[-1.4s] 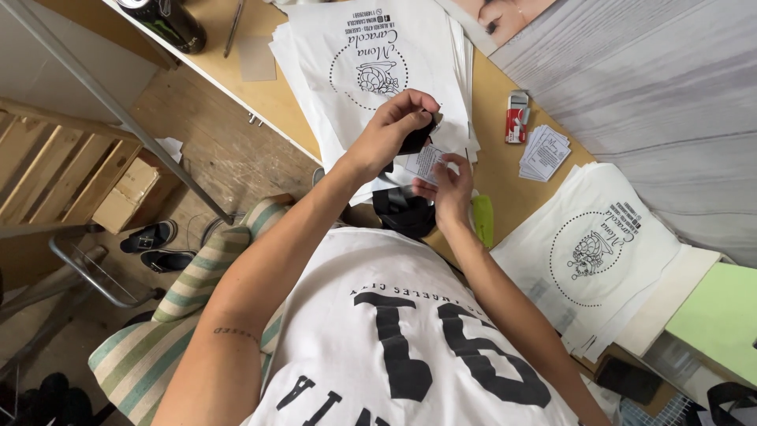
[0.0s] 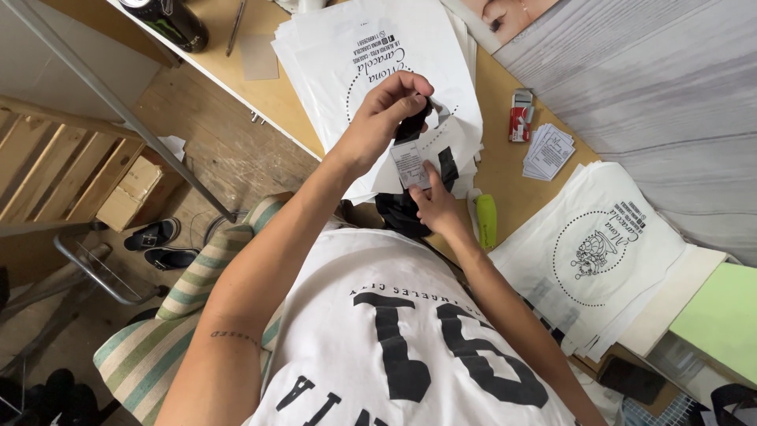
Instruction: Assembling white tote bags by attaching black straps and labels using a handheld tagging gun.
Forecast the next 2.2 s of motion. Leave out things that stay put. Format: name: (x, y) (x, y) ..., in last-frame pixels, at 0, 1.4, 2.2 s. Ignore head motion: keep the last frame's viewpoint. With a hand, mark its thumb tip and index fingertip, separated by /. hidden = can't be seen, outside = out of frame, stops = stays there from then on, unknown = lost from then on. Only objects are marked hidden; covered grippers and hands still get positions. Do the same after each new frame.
white printed tote bag with black straps: (396, 101) (380, 96) (385, 82)
left hand: (421, 96)/(428, 96) (418, 197)/(419, 182) (405, 166)/(407, 161)
right hand: (415, 185)/(427, 163) (429, 167)/(423, 157) (434, 166)/(424, 159)

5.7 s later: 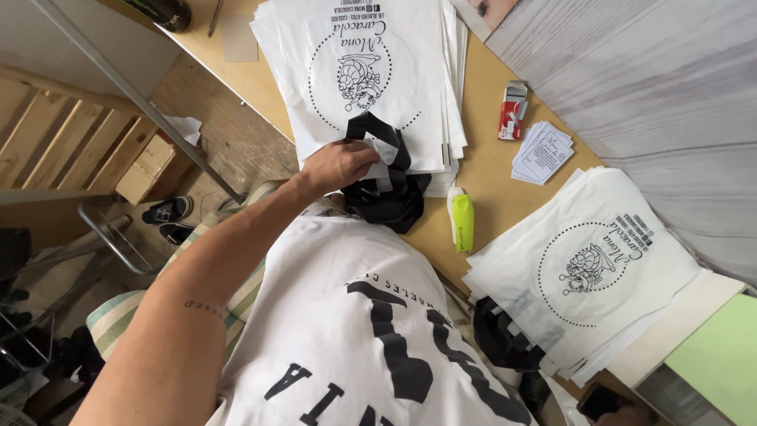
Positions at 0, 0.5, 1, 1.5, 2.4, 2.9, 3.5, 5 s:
lime green and white stapler-style tagging gun: (461, 220) (461, 220) (461, 220) (462, 209) (380, 173) (379, 173) (383, 172) (377, 170)
left hand: (370, 163)/(374, 161) (369, 165)/(369, 161) (375, 164)/(375, 161) (377, 168)/(378, 163) (381, 170)/(384, 166) (374, 169)/(387, 135) (371, 175)/(385, 149) (369, 174)/(375, 155)

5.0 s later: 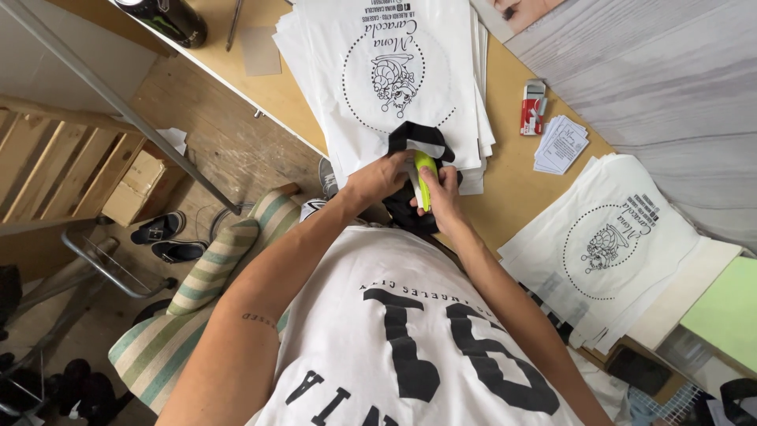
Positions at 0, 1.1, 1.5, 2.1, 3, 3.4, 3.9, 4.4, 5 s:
white printed tote bag with black straps: (396, 80) (393, 79) (380, 89) (533, 217) (614, 256) (614, 252) stops
white printed tote bag with black straps: hidden hidden (426, 67) (426, 67) (426, 67) (426, 67) (426, 67) (430, 91) (387, 97)
lime green and white stapler-style tagging gun: (423, 179) (478, 215) (490, 205) (493, 213) stops
left hand: (405, 181)/(410, 162) (351, 155)/(338, 177) (372, 166)/(390, 149) (552, 286)/(587, 278) (558, 272)/(530, 246) (533, 266)/(517, 246) (470, 173)/(493, 139) (429, 167)/(432, 144) (377, 178)/(379, 153)
right hand: (421, 166)/(433, 175) (467, 217)/(481, 213) (478, 214)/(504, 211) (567, 283)/(548, 265) (627, 304)/(637, 299) (638, 294)/(662, 295) (574, 284)/(604, 276) (564, 296)/(589, 288) (572, 277)/(598, 268)

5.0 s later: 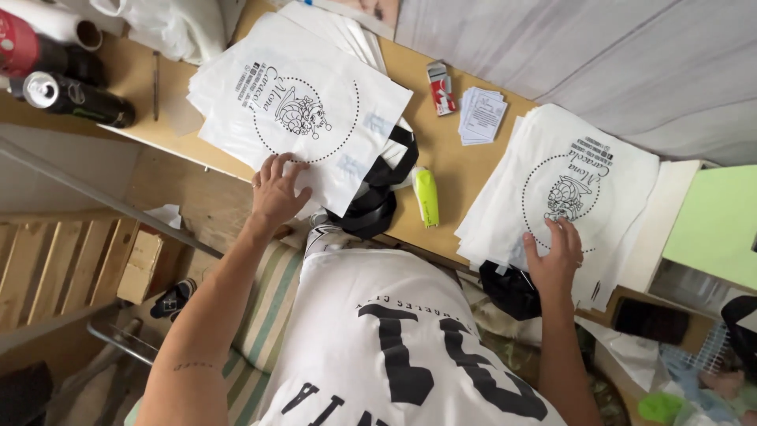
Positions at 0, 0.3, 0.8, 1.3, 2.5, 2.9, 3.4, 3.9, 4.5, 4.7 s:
small white printed label: hidden hidden hidden hidden (490, 113) (505, 113) (453, 159) (393, 164) (393, 190) (393, 197)
left hand: (310, 191)/(307, 167) (304, 195)/(302, 169) (301, 196)/(302, 171) (278, 165)/(246, 152) (308, 181)/(297, 156) (367, 212)/(367, 191) (350, 168)/(350, 175) (362, 198)/(349, 189) (329, 151)/(320, 151) (306, 131)/(300, 133)
right hand: (524, 235)/(547, 219) (492, 225)/(507, 207) (427, 226)/(435, 204) (376, 127)/(393, 96) (484, 125)/(506, 124) (505, 119)/(515, 123) (450, 165)/(450, 172) (396, 171)/(394, 181) (394, 194)/(400, 202) (394, 202)/(401, 207)

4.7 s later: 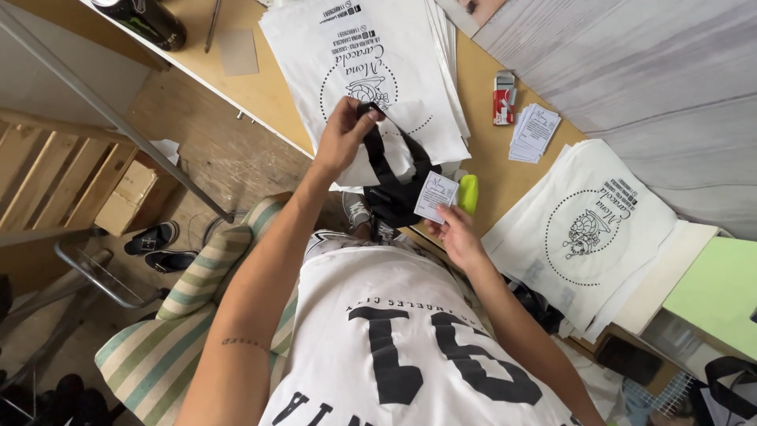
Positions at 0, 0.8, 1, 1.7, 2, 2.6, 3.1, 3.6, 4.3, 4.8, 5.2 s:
small white printed label: (436, 196) (440, 185) (436, 174) (410, 157) (407, 160) (405, 161) (395, 165) (399, 164) (401, 166) (413, 158) hidden
left hand: (378, 112)/(369, 112) (395, 121)/(386, 121) (393, 115)/(386, 117) (384, 107)/(379, 111) (381, 107)/(377, 114) (371, 118)/(369, 124) (361, 113)/(359, 122) (356, 108)/(354, 117) (347, 84)/(345, 93) (353, 98)/(324, 82) (424, 201)/(430, 181)
right hand: (436, 202)/(442, 209) (444, 196)/(464, 163) (436, 184)/(432, 171) (425, 161)/(434, 149) (413, 158)/(427, 159) (415, 162)/(428, 149) (393, 153)/(399, 141) (406, 155)/(404, 145) (417, 172)/(408, 158) (433, 161)/(423, 157) (425, 177)/(429, 167)

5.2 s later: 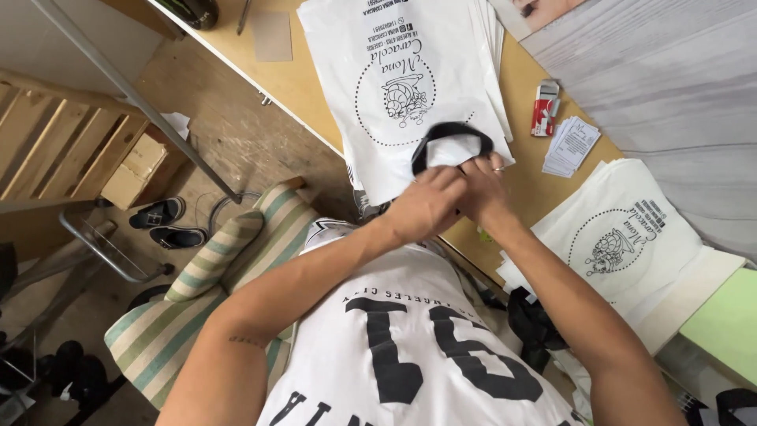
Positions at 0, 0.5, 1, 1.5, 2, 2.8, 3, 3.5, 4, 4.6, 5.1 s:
white printed tote bag with black straps: (408, 97) (410, 94) (424, 102) (427, 99) (431, 100) (430, 96) (433, 96) (436, 100) (437, 99) (424, 94) (435, 122)
lime green and white stapler-style tagging gun: (486, 230) (486, 230) (486, 230) (486, 230) (501, 203) (475, 216) (465, 203) (458, 195) (448, 198) (441, 207) (504, 217)
left hand: (455, 214)/(465, 194) (422, 181)/(429, 165) (428, 182)/(437, 173) (425, 185)/(431, 181) (426, 182)/(433, 180) (424, 185)/(436, 187) (423, 187)/(437, 188) (428, 192)/(432, 185) (425, 203)/(414, 199) (399, 189)/(389, 187) (368, 160)/(358, 172)
right hand: (454, 184)/(458, 174) (439, 178)/(442, 172) (443, 177)/(442, 167) (450, 182)/(449, 174) (488, 215)/(503, 217) (470, 221)/(461, 219) (459, 205)/(450, 206) (451, 188)/(460, 194) (441, 189)/(456, 195) (434, 199)/(443, 198) (488, 239)/(492, 215)

